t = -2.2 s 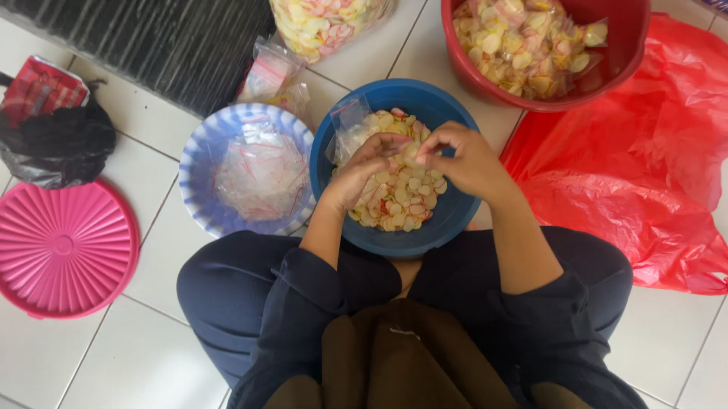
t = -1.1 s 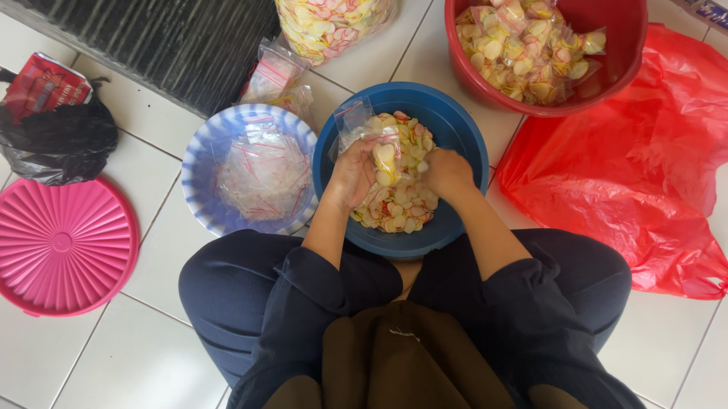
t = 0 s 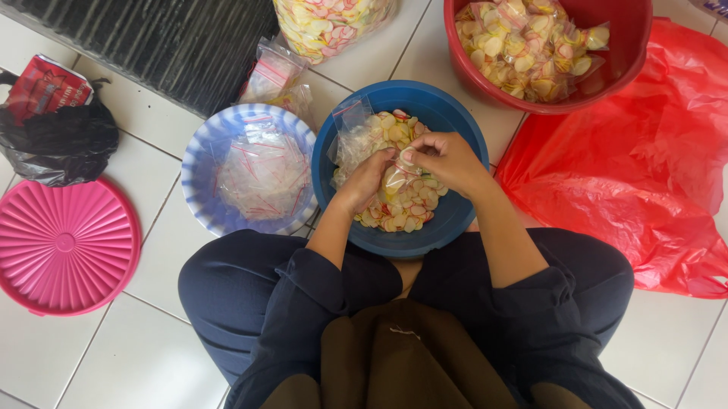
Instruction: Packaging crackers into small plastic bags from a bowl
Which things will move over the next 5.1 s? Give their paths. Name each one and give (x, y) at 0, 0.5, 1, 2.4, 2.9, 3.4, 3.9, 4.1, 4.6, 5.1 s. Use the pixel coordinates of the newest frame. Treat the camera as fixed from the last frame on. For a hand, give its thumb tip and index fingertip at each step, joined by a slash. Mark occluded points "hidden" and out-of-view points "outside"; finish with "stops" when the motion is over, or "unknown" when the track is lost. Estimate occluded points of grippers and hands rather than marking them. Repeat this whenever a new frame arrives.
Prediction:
small clear zip bag: (398, 174) (392, 181) (369, 166) (375, 169) (380, 157) (380, 159) (397, 158) stops
handful of round crackers: hidden hidden (404, 191) (407, 157) (384, 143) hidden hidden hidden hidden hidden
left hand: (395, 148)/(410, 154) (393, 148)/(409, 155) (350, 130)/(368, 135) (362, 139)/(375, 136) (366, 136)/(376, 146) (349, 131)/(358, 134) (401, 140)/(398, 139) (396, 137)/(394, 139) (396, 142)/(397, 138) (391, 142)/(392, 139)
right hand: (405, 158)/(403, 155) (398, 162)/(398, 162) (403, 201)/(402, 196) (393, 180)/(396, 146) (386, 155)/(394, 146) (412, 139)/(411, 146) (412, 144)/(419, 126) (404, 147)/(407, 137) stops

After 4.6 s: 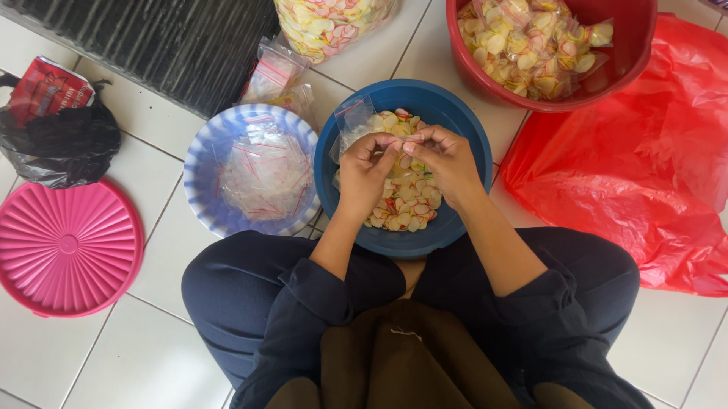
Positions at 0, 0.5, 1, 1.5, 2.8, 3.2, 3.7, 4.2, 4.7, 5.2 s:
small clear zip bag: hidden hidden hidden hidden hidden (395, 161) (405, 138) (403, 136) (392, 153) (392, 163)
left hand: (399, 143)/(399, 139) (393, 143)/(394, 139) (395, 144)/(393, 140) (398, 143)/(393, 140) (387, 174)/(384, 173) (384, 148)/(379, 138) (365, 147)/(362, 137) (395, 149)/(390, 146) (385, 150)/(389, 153) (406, 170)/(395, 138)
right hand: (400, 148)/(407, 142) (402, 146)/(406, 137) (403, 147)/(407, 142) (404, 152)/(411, 146) (428, 124)/(433, 101) (401, 144)/(401, 136) (420, 129)/(418, 121) (388, 165)/(396, 156) (393, 149)/(398, 143) (397, 157)/(395, 149)

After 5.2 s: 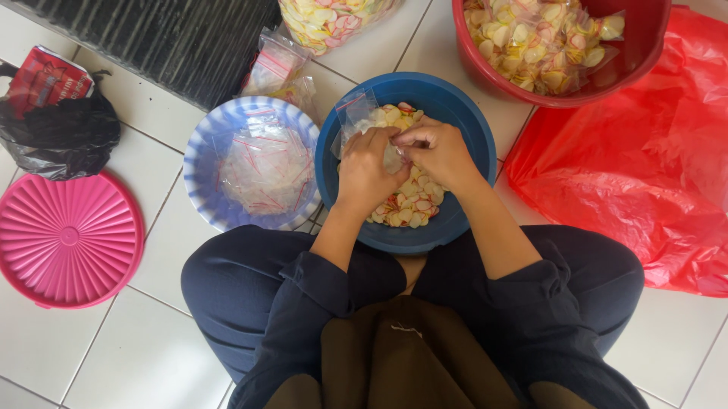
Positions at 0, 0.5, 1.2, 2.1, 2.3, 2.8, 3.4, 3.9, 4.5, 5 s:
small clear zip bag: (394, 157) (381, 140) (370, 142) (405, 148) (404, 149) (407, 152) (390, 142) (384, 129) (398, 142) (388, 132)
handful of round crackers: hidden hidden (416, 158) (424, 138) (430, 141) hidden hidden hidden hidden hidden
left hand: (407, 165)/(397, 132) (401, 144)/(376, 118) (382, 125)/(366, 118) (429, 163)/(414, 126) (428, 162)/(415, 125) (428, 166)/(416, 128) (383, 142)/(383, 109) (403, 147)/(381, 102) (422, 159)/(411, 120) (393, 140)/(379, 102)
right hand: (398, 151)/(396, 143) (418, 152)/(423, 135) (409, 162)/(414, 153) (424, 133)/(418, 125) (432, 139)/(422, 126) (440, 136)/(425, 120) (407, 206)/(409, 195) (428, 154)/(430, 151) (422, 136)/(420, 125) (400, 225)/(405, 194)

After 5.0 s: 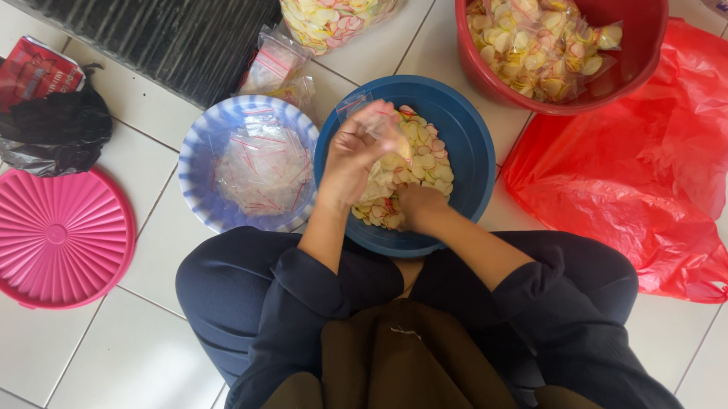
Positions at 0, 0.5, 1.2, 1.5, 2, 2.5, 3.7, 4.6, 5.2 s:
small clear zip bag: (390, 135) (388, 134) (397, 149) (395, 148) (399, 148) (398, 144) (393, 142) (395, 147) (397, 152)
handful of round crackers: hidden hidden (434, 126) (428, 142) hidden hidden hidden hidden hidden
handful of round crackers: hidden hidden hidden hidden hidden hidden (427, 127) (419, 140) hidden
left hand: (395, 143)/(382, 105) (379, 134)/(377, 100) (423, 163)/(410, 123) (419, 161)/(408, 122) (419, 161)/(411, 126) (415, 150)/(406, 114) (416, 157)/(399, 115) (416, 161)/(405, 119) (419, 161)/(408, 124)
right hand: (397, 228)/(403, 197) (406, 188)/(413, 174) (419, 138)/(427, 131) (422, 151)/(426, 143) (434, 136)/(427, 124) (395, 177)/(406, 149) (432, 134)/(427, 121) (423, 132)/(420, 125) (410, 139)/(413, 128)

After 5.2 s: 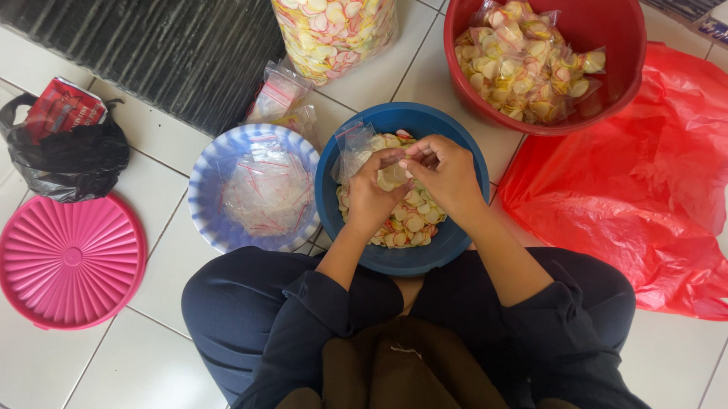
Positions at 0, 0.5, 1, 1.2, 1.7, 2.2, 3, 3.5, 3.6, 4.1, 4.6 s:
small clear zip bag: (392, 175) (380, 167) (373, 169) (375, 169) (389, 193) (410, 184) (383, 184) (373, 176) (369, 163) (335, 154) (360, 164)
left hand: (414, 184)/(402, 149) (370, 153)/(382, 135) (343, 137)/(394, 141) (347, 138)/(394, 146) (370, 148)/(411, 167) (404, 189)/(408, 186) (354, 173)/(367, 169) (387, 180)/(368, 150) (384, 173)/(358, 140) (359, 158)/(328, 140) (359, 158)/(349, 136)
right hand: (405, 163)/(407, 153) (396, 170)/(403, 154) (390, 229)/(396, 215) (398, 200)/(407, 191) (403, 194)/(408, 184) (418, 181)/(424, 175) (409, 167)/(408, 163) (381, 174)/(380, 165) (397, 160)/(400, 150) (390, 206)/(389, 190) (388, 215)/(392, 208)

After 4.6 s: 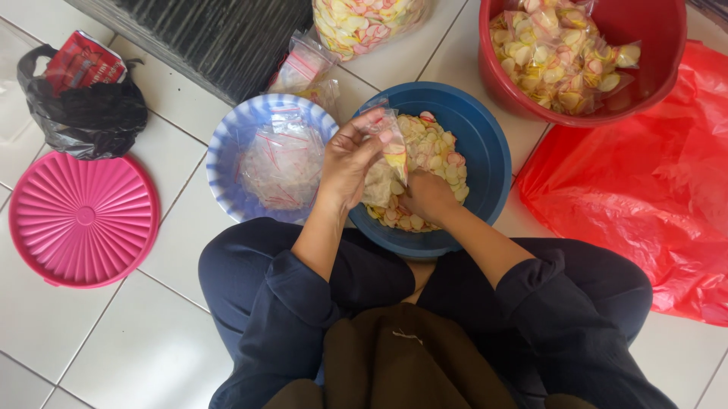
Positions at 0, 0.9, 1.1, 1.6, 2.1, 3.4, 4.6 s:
small clear zip bag: (389, 141) (417, 159) (421, 159) (409, 145) (380, 143) (420, 176) (423, 181)
left hand: (390, 135)/(379, 111) (433, 170)/(420, 138) (433, 171)/(422, 139) (417, 158)/(404, 122) (363, 119)/(392, 105) (417, 158)/(425, 152) (425, 167)/(439, 160)
right hand: (406, 198)/(410, 192) (442, 156)/(436, 148) (442, 153)/(434, 136) (430, 208)/(434, 185) (411, 199)/(417, 185) (443, 154)/(440, 151) (448, 172)/(438, 153)

